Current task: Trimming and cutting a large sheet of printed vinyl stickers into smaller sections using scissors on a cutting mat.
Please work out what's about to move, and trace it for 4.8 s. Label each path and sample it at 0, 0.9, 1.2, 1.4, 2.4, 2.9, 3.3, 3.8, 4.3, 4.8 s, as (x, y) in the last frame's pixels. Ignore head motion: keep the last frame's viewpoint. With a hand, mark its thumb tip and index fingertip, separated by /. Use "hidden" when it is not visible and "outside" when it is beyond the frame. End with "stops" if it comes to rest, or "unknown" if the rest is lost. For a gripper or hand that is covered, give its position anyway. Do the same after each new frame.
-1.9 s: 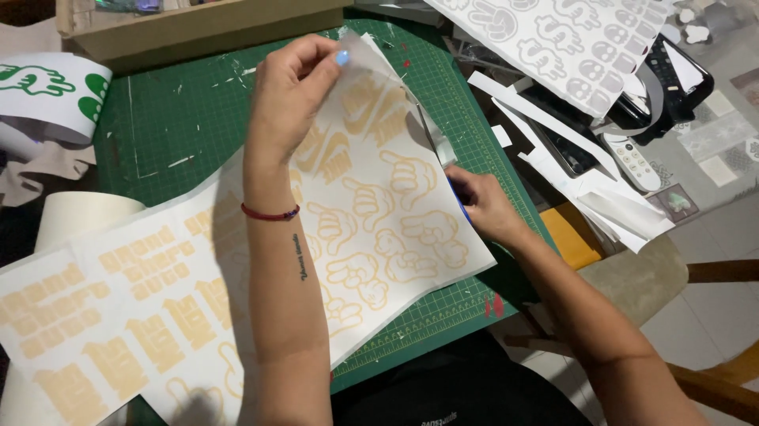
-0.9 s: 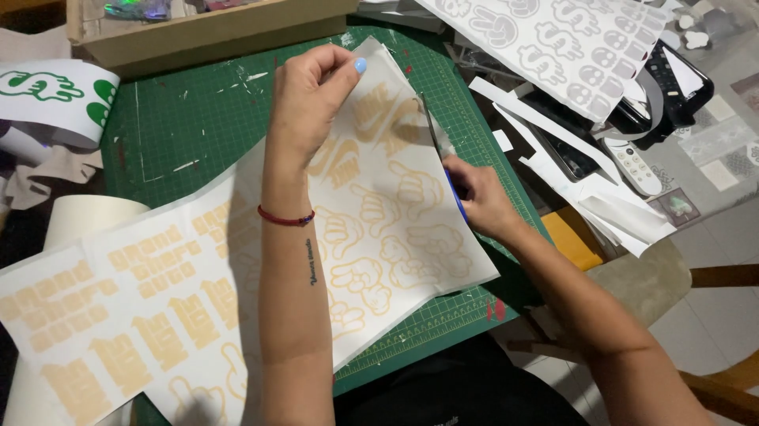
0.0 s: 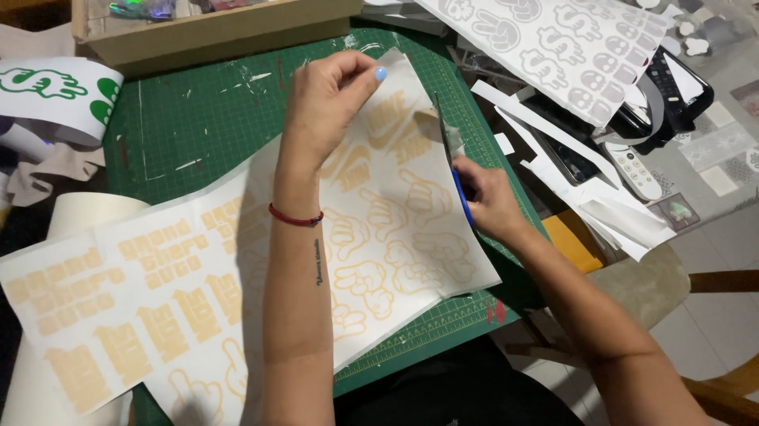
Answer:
white sheet of yellow stickers: (249, 270) (250, 270) (250, 270) (250, 270) (251, 269) (251, 269) (253, 271) (250, 272) (264, 243) (264, 241)
blue-handled scissors: (452, 166) (461, 160) (461, 159) (463, 159) (456, 146) (454, 145) (456, 139) (517, 111) (668, 139) (705, 159)
short thin paper strip: (455, 140) (455, 140) (455, 140) (455, 140) (455, 140) (455, 140) (455, 140) (514, 110) (655, 160) (690, 163)
left hand: (380, 74)/(379, 85) (386, 72)/(386, 85) (387, 73)/(388, 83) (386, 73)/(387, 83) (395, 76)/(394, 89) (397, 81)/(397, 93) (408, 88)/(409, 101) (402, 90)/(407, 101) (387, 97)/(400, 82) (406, 103)/(413, 76)
right hand: (439, 190)/(444, 187) (451, 191)/(461, 183) (452, 191)/(462, 184) (454, 190)/(464, 184) (447, 183)/(452, 170) (449, 180)/(458, 174) (447, 172)/(455, 166) (496, 135)/(506, 147) (651, 153)/(644, 155) outside/(658, 154)

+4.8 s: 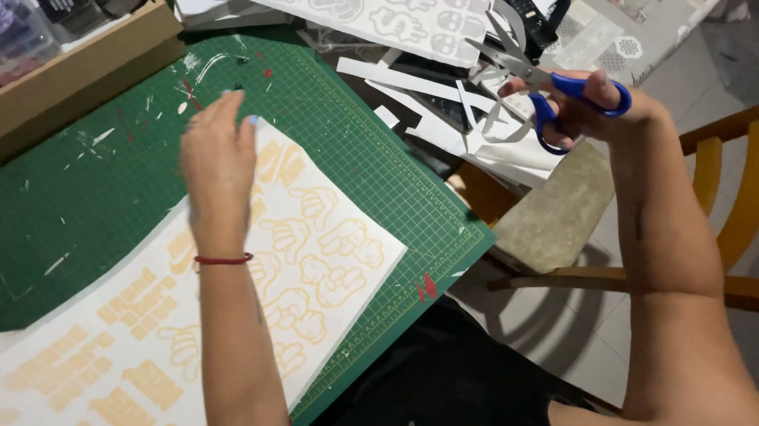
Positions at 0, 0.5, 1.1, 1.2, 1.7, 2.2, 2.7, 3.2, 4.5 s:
white sheet of yellow stickers: (172, 314) (170, 310) (170, 310) (170, 310) (170, 310) (170, 310) (170, 310) (170, 310) (200, 328)
blue-handled scissors: (540, 83) (528, 86) (537, 124) (506, 118) (526, 108) (518, 125) (523, 133) (530, 133) (344, 262)
short thin paper strip: (489, 116) (483, 102) (505, 118) (505, 124) (506, 124) (499, 134) (490, 136) (454, 121) (454, 121)
left hand: (247, 123)/(240, 92) (479, 139)/(478, 140) (481, 136)/(486, 129) (482, 136)/(482, 134) (475, 146)/(477, 141) (482, 163)/(477, 141) (480, 176)/(472, 149) (470, 190)/(469, 154) (192, 376)/(166, 334)
right hand: (596, 83)/(506, 88) (575, 86)/(489, 84) (510, 157)/(525, 109) (503, 147)/(514, 105) (525, 132)/(534, 101) (521, 145)/(520, 116) (513, 159)/(517, 131) (515, 166)/(519, 129) (316, 296)/(289, 237)

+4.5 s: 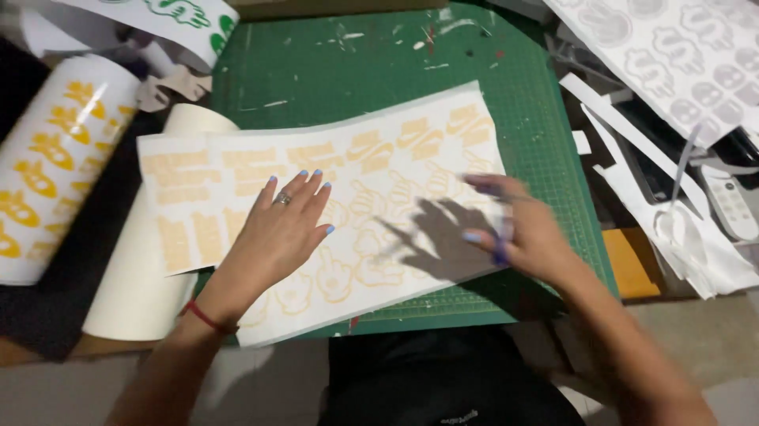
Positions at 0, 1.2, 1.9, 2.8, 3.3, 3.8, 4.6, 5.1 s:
white sheet of yellow stickers: (332, 207) (333, 204) (350, 160) (365, 156) (364, 163) stops
blue-handled scissors: (503, 225) (471, 117) (491, 121) (594, 336) (571, 341) (577, 333) (567, 302) (555, 302)
left hand: (328, 230)/(328, 190) (239, 268)/(223, 252) (242, 90)/(239, 84) (488, 287)/(486, 237) (464, 286)/(466, 245) (383, 326)/(403, 305) (351, 336)/(373, 325) (433, 349)/(448, 313)
right hand: (462, 235)/(471, 178) (474, 131)/(476, 105) (487, 150)/(491, 110) (601, 363)/(606, 377) (587, 369)/(585, 393) (593, 358)/(577, 378) (573, 332)/(563, 338) (559, 330)/(549, 337)

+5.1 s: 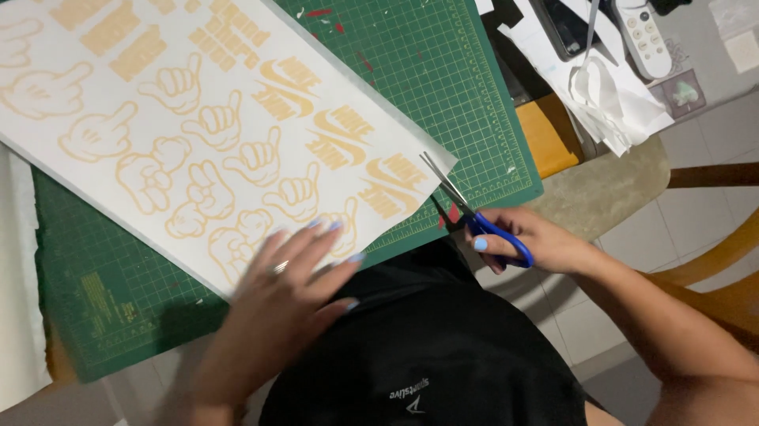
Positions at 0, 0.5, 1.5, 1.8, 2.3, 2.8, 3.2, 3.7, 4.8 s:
white sheet of yellow stickers: (184, 101) (190, 108) (194, 117) (188, 116) (197, 120) (202, 126) (197, 133) (185, 135) (178, 139)
blue-handled scissors: (470, 214) (475, 219) (477, 231) (476, 228) (457, 219) (448, 216) (450, 214) (438, 185) (393, 141)
left hand: (349, 307)/(355, 264) (428, 255)/(428, 211) (424, 257)/(423, 223) (424, 258)/(421, 219) (425, 271)/(428, 231) (424, 288)/(433, 246) (409, 290)/(423, 248) (404, 296)/(421, 255) (411, 336)/(425, 280)
right hand: (476, 245)/(471, 251) (474, 252)/(489, 251) (472, 259)/(487, 262) (469, 259)/(483, 263) (449, 252)/(470, 257) (434, 247)/(450, 254) (440, 243)/(440, 240) (441, 220)/(427, 199) (392, 165)/(387, 160)

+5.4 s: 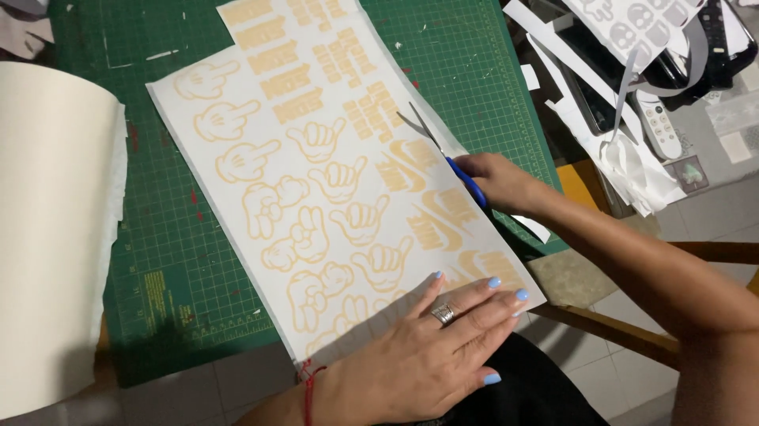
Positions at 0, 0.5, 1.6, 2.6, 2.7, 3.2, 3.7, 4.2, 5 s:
white sheet of yellow stickers: (325, 159) (327, 161) (330, 159) (337, 162) (336, 163) (343, 166) (353, 171) (357, 170) (311, 130)
blue-handled scissors: (447, 157) (437, 143) (417, 99) (405, 66) (405, 67) (408, 50) (414, 36) (425, 21) outside
left hand: (486, 376)/(510, 318) (492, 384)/(513, 327) (502, 398)/(520, 337) (480, 379)/(522, 362) (481, 381)/(520, 361) (473, 400)/(519, 382) outside/(536, 414) outside/(514, 412) (462, 203)/(474, 151)
right hand: (443, 179)/(436, 181) (438, 168)/(431, 165) (417, 117)/(410, 122) (402, 87)/(403, 91) (409, 89)/(403, 95) (399, 72)/(403, 81) (403, 53)/(408, 61) (427, 36)/(425, 39) outside/(518, 21)

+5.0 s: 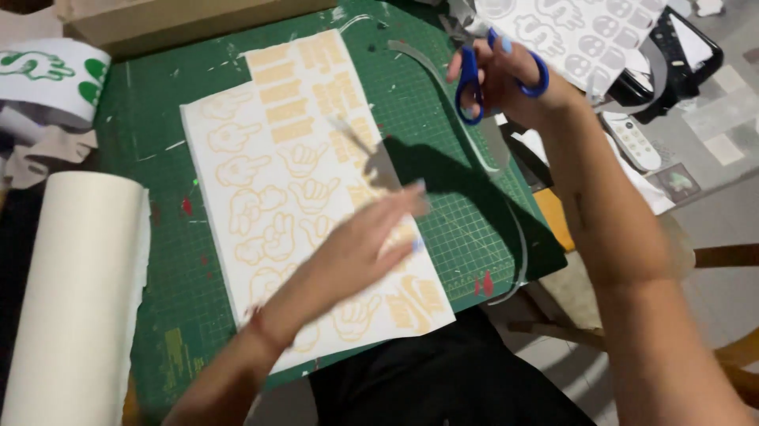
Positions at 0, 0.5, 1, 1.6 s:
blue-handled scissors: (489, 50) outside outside outside
long thin paper strip: (489, 168) (468, 175) (474, 141) (670, 107)
left hand: (418, 241)/(427, 193) (474, 173)/(486, 155) (466, 117)/(469, 128) (737, 12)/(751, 29)
right hand: (500, 44)/(452, 79) outside/(751, 213) outside outside

